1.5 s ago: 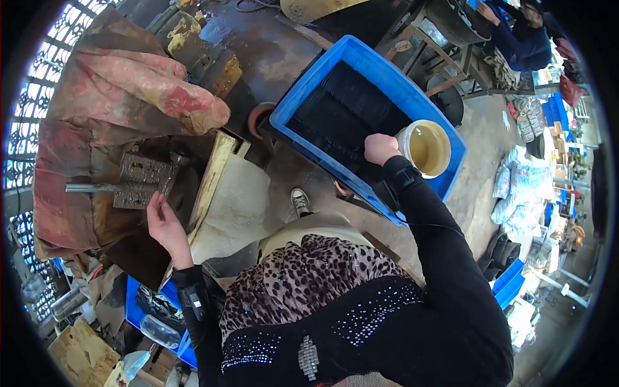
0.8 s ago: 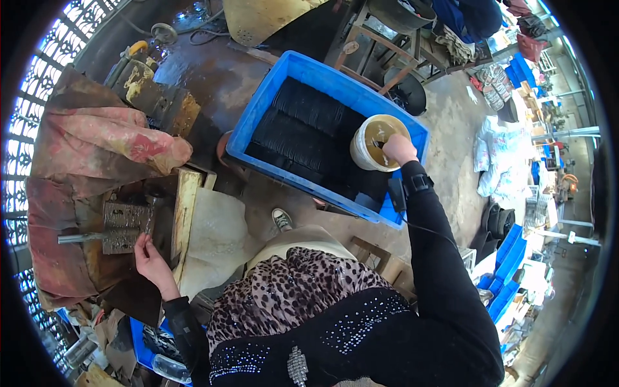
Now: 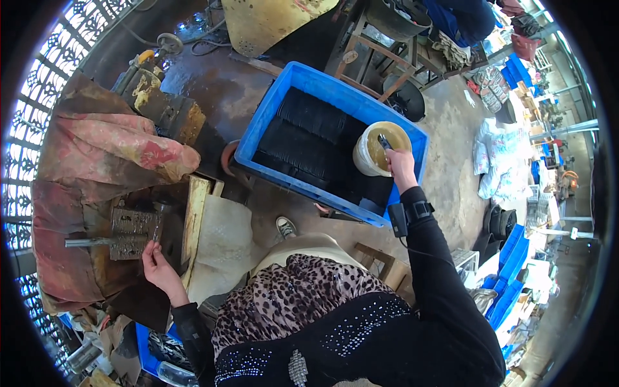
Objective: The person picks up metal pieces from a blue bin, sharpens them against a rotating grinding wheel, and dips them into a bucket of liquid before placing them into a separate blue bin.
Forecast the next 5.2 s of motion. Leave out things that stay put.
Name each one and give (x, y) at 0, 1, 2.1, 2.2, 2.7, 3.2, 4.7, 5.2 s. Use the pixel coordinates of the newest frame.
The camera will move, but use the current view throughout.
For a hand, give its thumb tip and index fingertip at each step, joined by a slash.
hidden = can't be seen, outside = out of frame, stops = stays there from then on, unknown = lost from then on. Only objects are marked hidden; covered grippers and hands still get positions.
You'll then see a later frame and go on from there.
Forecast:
rusty clamp jig with lever handle: (134, 234) (134, 234) (134, 234) (134, 234) (134, 234) (134, 234) (129, 245) (131, 250)
bunch of dark metal blades: (385, 144) (348, 127) (342, 145) (342, 145) hidden hidden hidden hidden
left hand: (154, 249)/(153, 242) (157, 254)/(156, 249) (159, 253)/(159, 247) (160, 252)/(159, 246) (153, 258)/(149, 251) (156, 308)/(156, 307) (162, 291)/(152, 284) (155, 293)/(147, 286)
right hand: (386, 149)/(387, 157) (342, 134)/(348, 136) (340, 142)/(349, 146) (340, 141)/(349, 146) (276, 92)/(275, 95) (75, 220)/(74, 198) (75, 234)/(77, 222) (79, 241)/(81, 227)

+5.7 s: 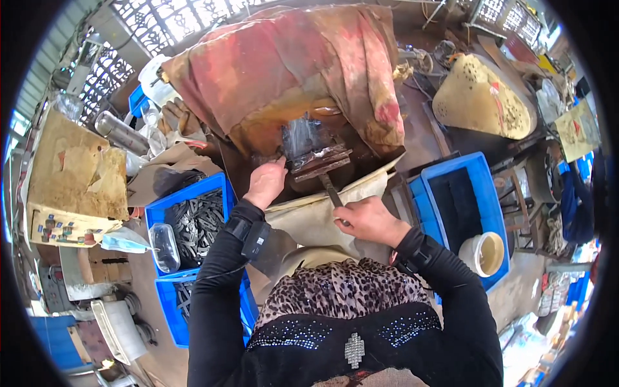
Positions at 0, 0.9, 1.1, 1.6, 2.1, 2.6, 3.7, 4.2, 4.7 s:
rusty clamp jig with lever handle: (321, 164) (316, 169) (316, 169) (316, 169) (316, 169) (316, 169) (318, 166) (302, 136) (309, 133)
dark curved metal blade: (308, 158) (323, 130) (334, 137) (356, 144) (342, 154) (350, 185) (342, 233) (305, 69) (303, 45)
dark curved metal blade: hidden hidden hidden hidden (188, 308) (237, 172) (306, 161) hidden hidden
left hand: (282, 171)/(283, 158) (289, 189)/(289, 189) (201, 239)/(202, 235) (216, 304)/(214, 300) (198, 308)/(197, 308) (238, 161)/(241, 151) (280, 170)/(294, 160) (183, 252)/(179, 243) (204, 303)/(204, 300)
right hand: (341, 222)/(345, 216) (317, 144)/(313, 142) (338, 150)/(332, 150) (358, 156)/(354, 155) (345, 166)/(339, 167) (349, 198)/(343, 195) (348, 235)/(343, 226) (304, 86)/(303, 78) (299, 57)/(297, 54)

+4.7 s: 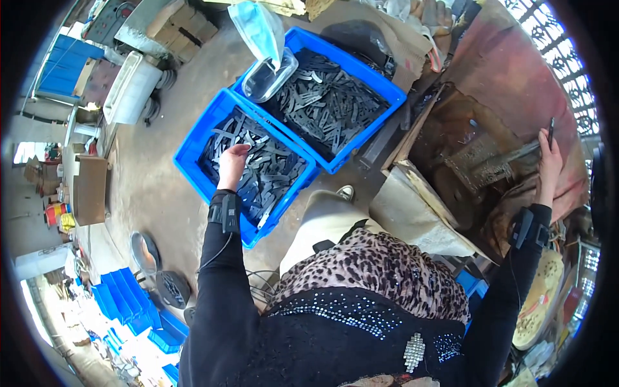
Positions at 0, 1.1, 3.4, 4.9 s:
dark curved metal blade: (551, 134) (482, 210) (474, 209) (554, 129)
left hand: (245, 152)/(247, 148) (249, 140)/(240, 143) (430, 164)/(435, 166) (433, 167)/(439, 167)
right hand: (542, 133)/(541, 128) (478, 212)/(479, 214) (472, 211)/(472, 217) (554, 130)/(555, 129)

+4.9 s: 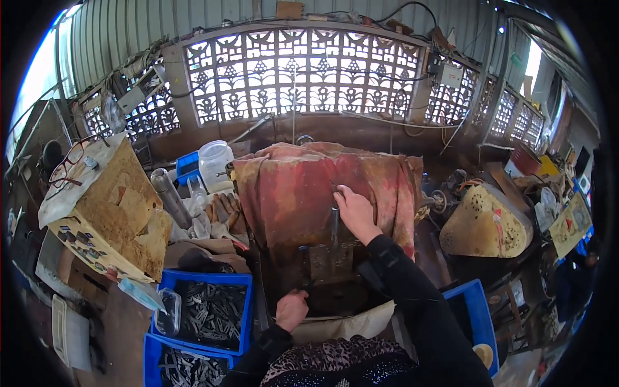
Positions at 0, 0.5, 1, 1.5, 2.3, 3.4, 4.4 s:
dark curved metal blade: (339, 192) (329, 191) (325, 202) stops
right hand: (337, 194)/(341, 189) (331, 196)/(335, 195) (329, 208)/(336, 209) stops

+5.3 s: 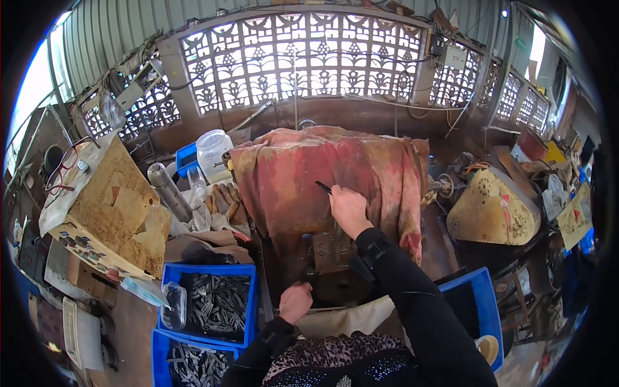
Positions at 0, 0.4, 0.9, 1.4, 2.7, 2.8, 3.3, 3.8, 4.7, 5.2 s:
rusty clamp jig with lever handle: (333, 251) (333, 250) (334, 252) (333, 251) (350, 282) (352, 281) (348, 283) (348, 283) (349, 283) (334, 258)
dark curved metal blade: (325, 188) (326, 187) (326, 188) (326, 187) (353, 344) (354, 341) (374, 269) (371, 293) (357, 345) (347, 228)
dark curved metal blade: hidden hidden hidden hidden (330, 275) (331, 274) (352, 273) (369, 291) (357, 345) (347, 228)
dark curved metal blade: hidden hidden hidden hidden hidden hidden (338, 264) (316, 256) (338, 273) hidden
right hand: (331, 196)/(337, 196) (332, 195)/(338, 196) (332, 196)/(337, 196) (331, 195)/(337, 196) (361, 339)/(360, 334) (361, 341)/(360, 335) (366, 266)/(362, 269) (364, 305)/(367, 299) (360, 342)/(357, 331) (342, 232)/(346, 222)

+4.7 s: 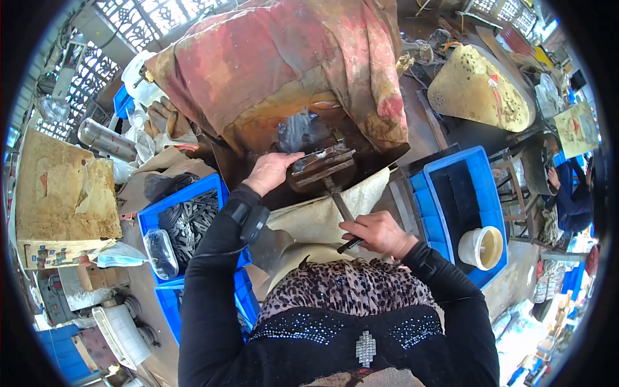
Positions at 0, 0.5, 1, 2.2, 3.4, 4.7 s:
rusty clamp jig with lever handle: (322, 166) (294, 139) stops
dark curved metal blade: (349, 244) (300, 97) (281, 49) (325, 130) (337, 145) (340, 145)
dark curved metal blade: (349, 244) (300, 97) (281, 49) (325, 130) (337, 145) (340, 145)
left hand: (284, 164)/(302, 154) (202, 197)/(199, 185) (191, 293)/(188, 288) (229, 302)/(229, 298) (233, 308)/(225, 301) (209, 306)/(200, 310)
right hand: (351, 239)/(345, 227) (294, 104)/(297, 91) (276, 62)/(284, 53) (322, 141)/(323, 135) (335, 154)/(339, 151) (339, 153)/(347, 152)

